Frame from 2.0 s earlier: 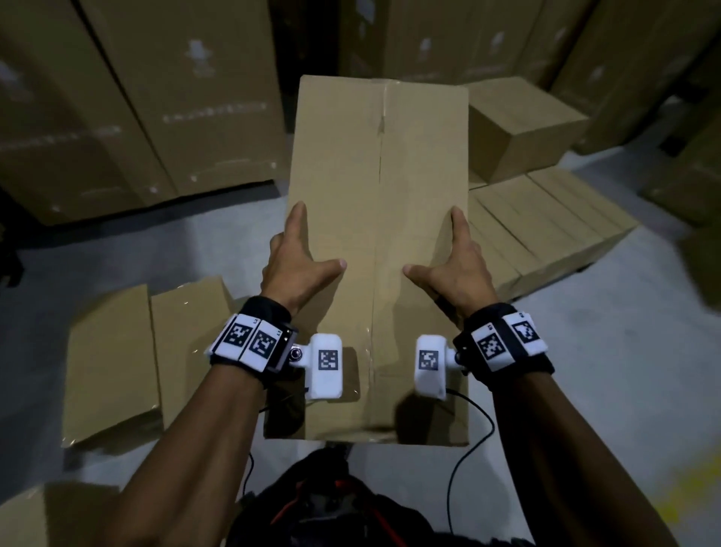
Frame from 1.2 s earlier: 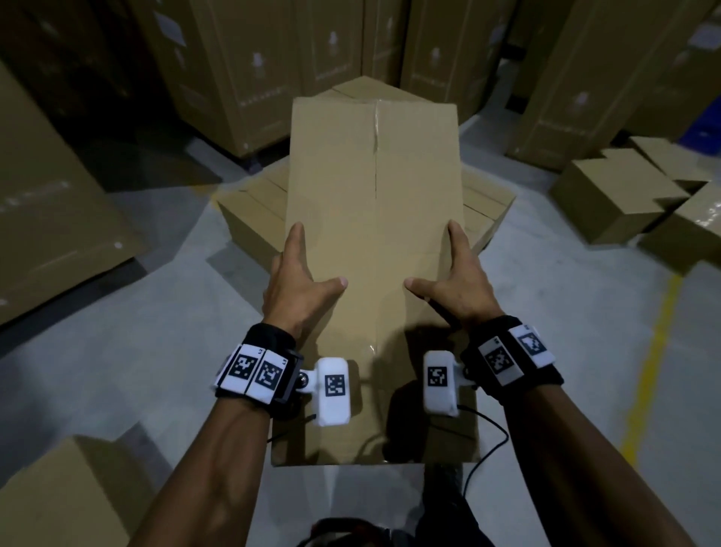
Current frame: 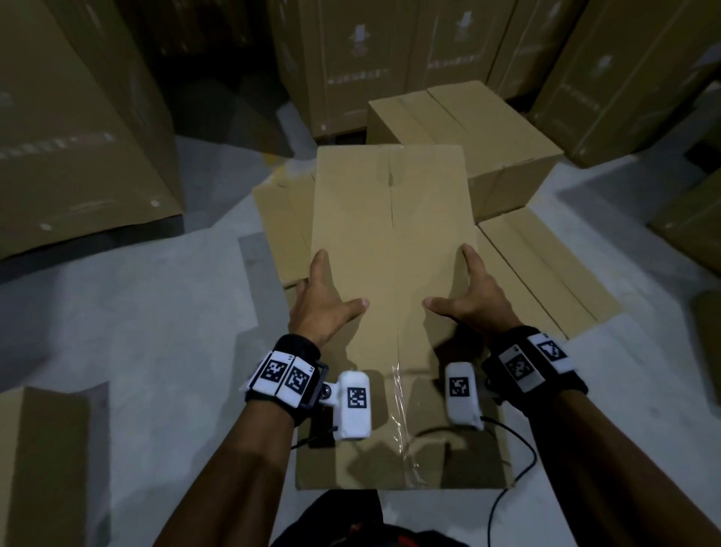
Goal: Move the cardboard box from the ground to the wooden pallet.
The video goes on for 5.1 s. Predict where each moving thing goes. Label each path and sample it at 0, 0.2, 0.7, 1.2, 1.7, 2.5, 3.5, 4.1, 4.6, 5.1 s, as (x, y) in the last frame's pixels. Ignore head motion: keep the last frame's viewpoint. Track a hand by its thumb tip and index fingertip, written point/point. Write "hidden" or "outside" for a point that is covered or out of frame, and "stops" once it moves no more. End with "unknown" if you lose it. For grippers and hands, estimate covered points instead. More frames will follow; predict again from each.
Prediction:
long brown cardboard box: (397, 305) (396, 269) (408, 228) (417, 215) (414, 206) (416, 200) (430, 199) (430, 194) (413, 165) (399, 147)
left hand: (366, 297)/(317, 248) (369, 266)/(322, 222) (382, 230)/(338, 200) (393, 231)/(354, 212) (391, 230)/(362, 217) (403, 237)/(378, 221) (438, 290)/(431, 246) (440, 289)/(434, 245) (410, 246)/(415, 216) (399, 215)/(399, 208)
right hand: (426, 298)/(469, 243) (422, 263)/(461, 214) (422, 222)/(441, 184) (422, 219)/(430, 192) (421, 217)/(427, 192) (438, 226)/(436, 206) (449, 203)/(439, 182) (435, 192)/(432, 170) stops

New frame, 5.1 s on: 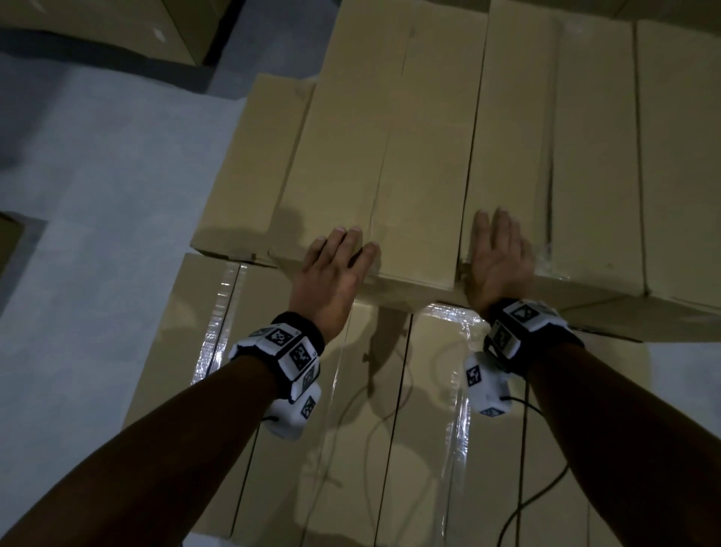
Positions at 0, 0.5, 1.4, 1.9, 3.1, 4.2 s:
long brown cardboard box: (385, 147) (392, 133) (394, 127) (395, 142) stops
left hand: (338, 275)/(364, 253) (347, 248)/(371, 222) (369, 259)/(387, 212) (268, 360)/(261, 308) unknown
right hand: (467, 264)/(489, 209) (477, 273)/(489, 208) (477, 276)/(486, 209) (399, 379)/(418, 330) outside unknown

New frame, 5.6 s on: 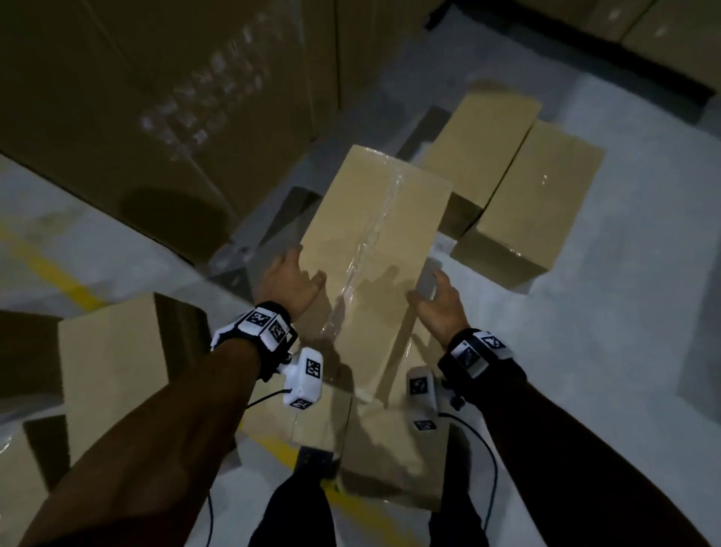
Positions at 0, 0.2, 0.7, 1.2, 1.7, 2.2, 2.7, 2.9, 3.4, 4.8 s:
cardboard box with wrinkled clear tape: (363, 265) (366, 262) (372, 268) (348, 324) (350, 329) (436, 411) outside outside outside outside
left hand: (322, 273)/(295, 248) (322, 268)/(303, 240) (336, 269)/(315, 229) (308, 330)/(289, 282) (312, 343)/(300, 285) (396, 481)/(387, 362) outside unknown
right hand: (409, 289)/(435, 269) (387, 284)/(423, 265) (371, 276)/(417, 259) (347, 351)/(397, 319) (349, 364)/(402, 333) (451, 525)/(559, 497) unknown

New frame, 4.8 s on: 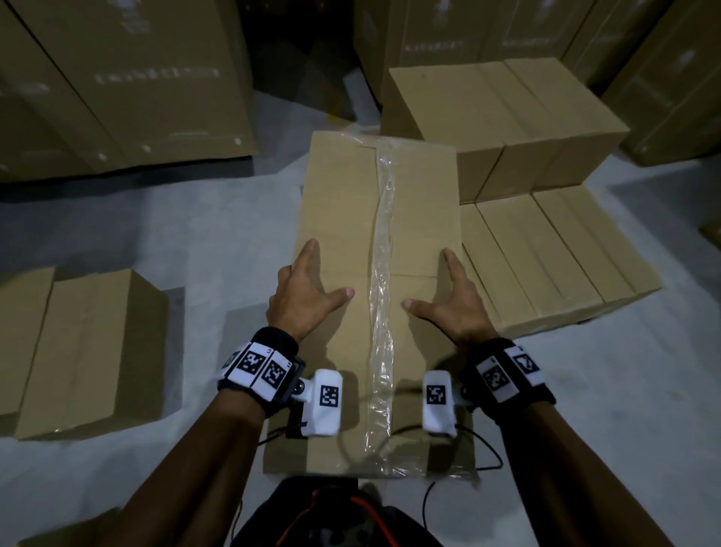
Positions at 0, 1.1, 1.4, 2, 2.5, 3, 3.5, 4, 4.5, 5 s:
cardboard box with wrinkled clear tape: (380, 299) (388, 188) (398, 189) (398, 184) (400, 184) (398, 180) (396, 176) (398, 181) (394, 162) (389, 150)
left hand: (352, 290)/(309, 240) (373, 180)/(340, 161) (381, 187)/(351, 168) (381, 190)/(356, 176) (380, 198)/(354, 184) (377, 199)/(356, 196) (373, 190)/(360, 200) (377, 194)/(366, 203) (375, 171)/(350, 173) (368, 164)/(363, 143)
right hand: (405, 304)/(451, 251) (405, 182)/(423, 155) (415, 187)/(427, 161) (416, 185)/(427, 160) (423, 193)/(430, 174) (441, 205)/(451, 205) (424, 228)/(448, 252) (431, 227)/(449, 255) (422, 206)/(435, 226) (417, 192)/(427, 212)

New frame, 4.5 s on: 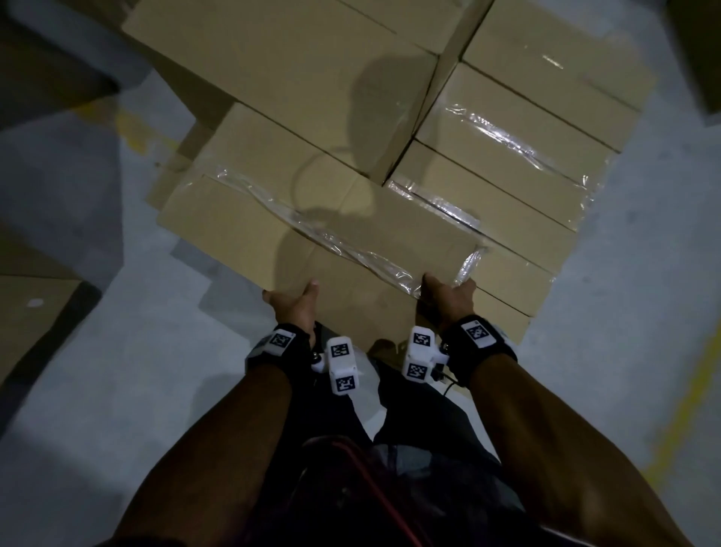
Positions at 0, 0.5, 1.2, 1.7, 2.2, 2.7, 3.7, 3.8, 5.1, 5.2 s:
cardboard box with wrinkled clear tape: (321, 231) (301, 222) (300, 221) (268, 206) (234, 184) (228, 182) (244, 188) (242, 190) (215, 180) (219, 183)
left hand: (316, 275)/(272, 287) (297, 275)/(252, 243) (273, 298)/(286, 241) (233, 278)/(246, 220) (189, 254)/(209, 199) (178, 248)/(199, 194) (171, 140)/(161, 127) (168, 124)/(153, 109) (135, 93)/(90, 68) (139, 95)/(94, 70)
right hand: (426, 279)/(453, 282) (401, 262)/(428, 269) (405, 264)/(436, 269) (371, 242)/(403, 250) (330, 222)/(360, 228) (324, 221)/(352, 224) (317, 206)/(358, 222) (320, 199)/(358, 226) (301, 182)/(328, 209) (307, 187)/(337, 215)

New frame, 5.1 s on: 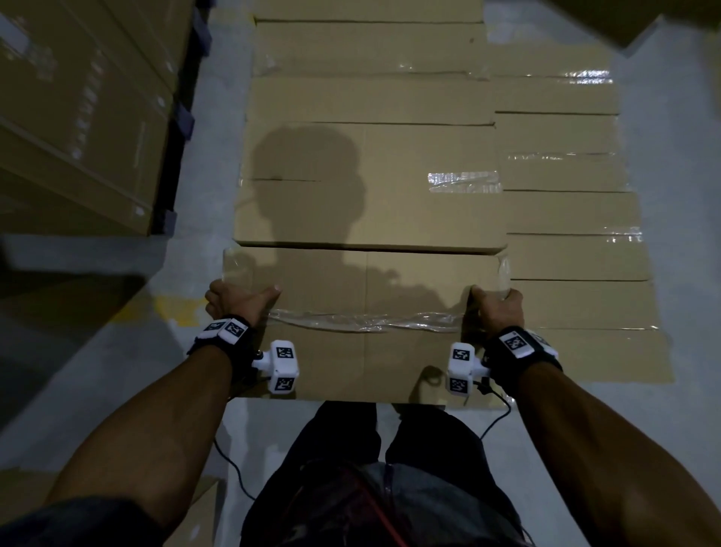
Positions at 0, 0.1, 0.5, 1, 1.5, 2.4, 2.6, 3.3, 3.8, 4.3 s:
cardboard box with wrinkled clear tape: (366, 321) (367, 322) (368, 320) (368, 317) (365, 319) (365, 319) (367, 324) (371, 296) stops
left hand: (276, 287)/(222, 288) (278, 287)/(224, 287) (282, 285)/(227, 283) (283, 309)/(243, 288) (344, 445)/(321, 409) (312, 448)/(284, 423) (313, 406)/(274, 396) (305, 368)/(255, 366) (309, 368)/(259, 367) (305, 366)/(261, 363)
right hand: (471, 284)/(492, 293) (469, 285)/(494, 293) (472, 286)/(503, 294) (474, 313)/(508, 293) (474, 444)/(489, 408) (452, 445)/(481, 426) (457, 401)/(492, 394) (444, 373)/(476, 365) (449, 373)/(481, 368) (448, 369)/(477, 364)

